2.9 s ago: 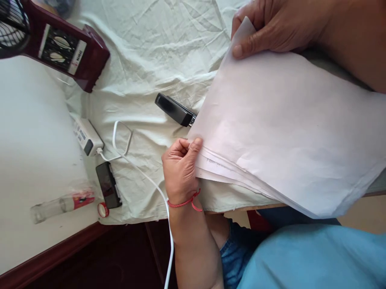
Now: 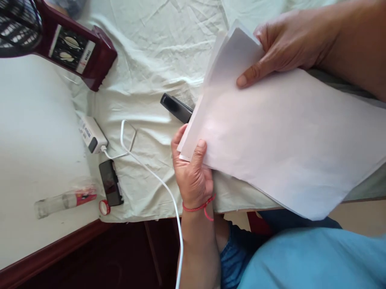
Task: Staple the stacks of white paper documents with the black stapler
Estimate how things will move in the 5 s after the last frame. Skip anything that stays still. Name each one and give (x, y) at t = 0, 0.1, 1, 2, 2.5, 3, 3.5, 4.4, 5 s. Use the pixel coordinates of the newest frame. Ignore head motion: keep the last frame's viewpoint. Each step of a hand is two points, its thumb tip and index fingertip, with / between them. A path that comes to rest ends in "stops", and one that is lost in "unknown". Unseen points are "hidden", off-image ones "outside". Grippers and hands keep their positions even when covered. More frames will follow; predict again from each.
stack of white paper documents: (277, 132) (280, 135) (290, 142) (291, 145) (287, 144) (287, 144) (267, 135) (300, 154) (303, 154)
left hand: (206, 136)/(186, 123) (200, 136)/(175, 124) (218, 144)/(211, 152) (205, 142)/(208, 150) (208, 142)/(189, 131) (196, 141)/(188, 139) (209, 143)/(195, 128) (236, 148)/(230, 141) (224, 143)/(221, 142)
right hand: (234, 89)/(238, 88) (236, 91)/(239, 90) (240, 91)/(233, 89) (240, 91)/(233, 94) (237, 90)/(233, 94) (236, 91)/(234, 97) (232, 100)/(228, 103) (222, 132)/(210, 126) (216, 123)/(194, 117)

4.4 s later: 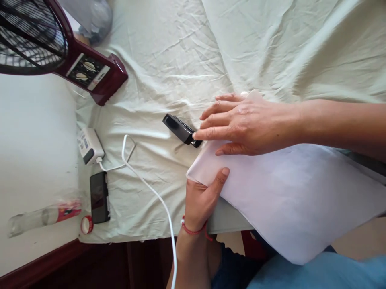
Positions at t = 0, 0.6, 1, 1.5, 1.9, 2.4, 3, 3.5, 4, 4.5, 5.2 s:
stack of white paper documents: (283, 175) (284, 175) (253, 153) (254, 156) (283, 160) (282, 157) (276, 155) (274, 152) (277, 154) (244, 142) (220, 130)
black stapler: (182, 130) (182, 130) (182, 130) (182, 130) (182, 130) (182, 130) (182, 130) (178, 130) (179, 130) (158, 124) hidden
left hand: (229, 167)/(224, 159) (218, 161)/(216, 160) (186, 157)/(179, 149) (202, 157)/(185, 147) (201, 155)/(197, 156) (201, 153)/(201, 152) (192, 147)/(195, 153) (185, 152)/(179, 132) (193, 153)/(179, 134) (151, 160)/(184, 168) (185, 153)/(184, 162)
right hand: (216, 152)/(206, 145) (211, 146)/(192, 139) (215, 92)/(217, 91) (219, 122)/(225, 125) (237, 115)/(247, 119) (235, 114)/(244, 116) (232, 102)/(238, 104) (234, 96)/(237, 100) unknown

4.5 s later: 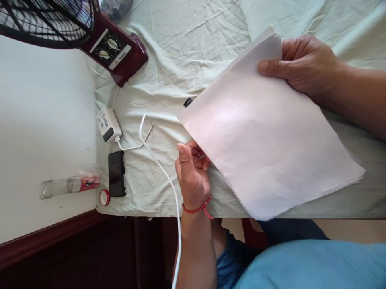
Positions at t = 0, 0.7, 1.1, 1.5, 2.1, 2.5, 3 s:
stack of white paper documents: (265, 132) (245, 116) (250, 116) (250, 124) (240, 119) (244, 124) (249, 132)
left hand: (182, 136)/(205, 152) (209, 136)/(203, 146) (209, 137)/(201, 137) (203, 133)/(202, 135) (186, 129)/(198, 128) (217, 131)/(206, 130) (219, 139)/(210, 136)
right hand: (256, 70)/(255, 70) (253, 95)/(253, 89) (249, 87)/(253, 81) (249, 87)/(256, 86) (248, 84)/(247, 78) (252, 72)/(252, 76) (245, 72)/(248, 74)

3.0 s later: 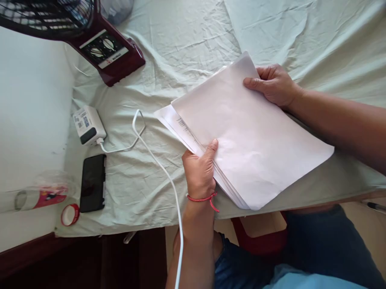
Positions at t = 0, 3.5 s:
stack of white paper documents: (246, 132) (247, 154)
right hand: (241, 82)/(243, 85) (258, 110)/(268, 116)

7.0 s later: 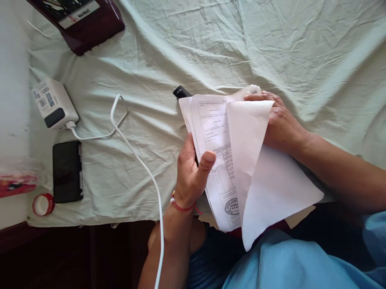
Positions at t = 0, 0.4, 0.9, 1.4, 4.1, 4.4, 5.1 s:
stack of white paper documents: (249, 165) (248, 162) (247, 162) (245, 161) (237, 151) (221, 103) (225, 101)
left hand: (217, 154)/(212, 131) (238, 164)/(197, 126) (233, 160)/(205, 140) (220, 144)/(202, 136) (166, 151)/(171, 141) (166, 126)/(170, 126) (171, 141)/(158, 124)
right hand: (245, 121)/(238, 119) (245, 119)/(232, 117) (246, 116)/(232, 116) (248, 114)/(234, 114) (276, 114)/(271, 106) (272, 97)/(269, 86) (270, 116)/(268, 90)

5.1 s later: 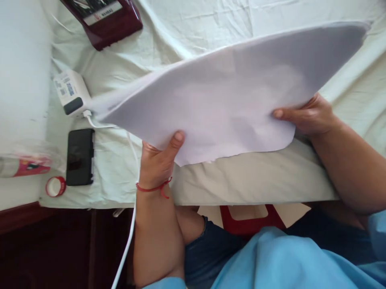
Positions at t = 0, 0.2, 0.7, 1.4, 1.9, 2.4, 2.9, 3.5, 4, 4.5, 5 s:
stack of white paper documents: (232, 98) (227, 80) (234, 117) (259, 161) (270, 152) (271, 149) (272, 143) (272, 140) (274, 136) (269, 165) (261, 160)
left hand: (181, 131)/(170, 115) (183, 130)/(179, 123) (193, 136)/(192, 133) (227, 158)/(220, 170) (206, 134)/(203, 126) (199, 128)/(205, 119) (206, 132)/(213, 119) (201, 132)/(210, 107) (208, 125)/(213, 108) (226, 132)/(221, 138) (231, 148)/(222, 157)
right hand: (273, 114)/(272, 91) (279, 105)/(281, 81) (326, 64)/(286, 67) (258, 129)/(258, 129) (272, 113)/(274, 116) (277, 109)/(280, 111) (276, 106)/(279, 110) (281, 104)/(283, 106) (281, 102)/(285, 106) (270, 128)/(273, 134) (271, 134)/(269, 134)

